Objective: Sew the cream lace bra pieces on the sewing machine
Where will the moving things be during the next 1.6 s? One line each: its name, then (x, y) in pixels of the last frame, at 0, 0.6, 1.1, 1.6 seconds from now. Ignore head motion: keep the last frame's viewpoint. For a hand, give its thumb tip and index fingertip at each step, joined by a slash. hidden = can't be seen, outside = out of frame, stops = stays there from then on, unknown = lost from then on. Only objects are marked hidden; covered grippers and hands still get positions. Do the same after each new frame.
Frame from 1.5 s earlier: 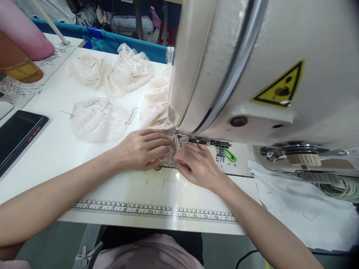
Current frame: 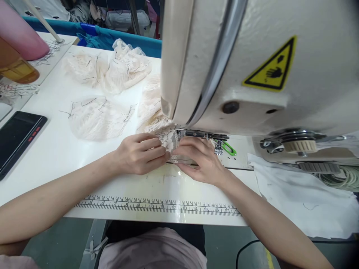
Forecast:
left hand: (168, 153)/(162, 157) (169, 158)/(177, 140) (160, 151)/(174, 140) (161, 152)/(174, 138)
right hand: (178, 159)/(175, 155) (175, 161)/(172, 164) stops

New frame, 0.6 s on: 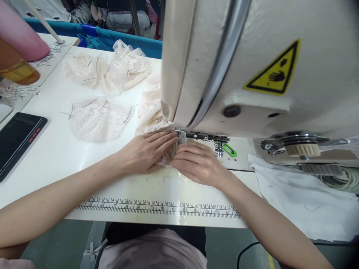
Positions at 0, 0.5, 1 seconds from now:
cream lace bra piece: (160, 131) (161, 140) (161, 139)
left hand: (169, 160)/(177, 141) (160, 153)/(175, 141) (161, 153)/(175, 139)

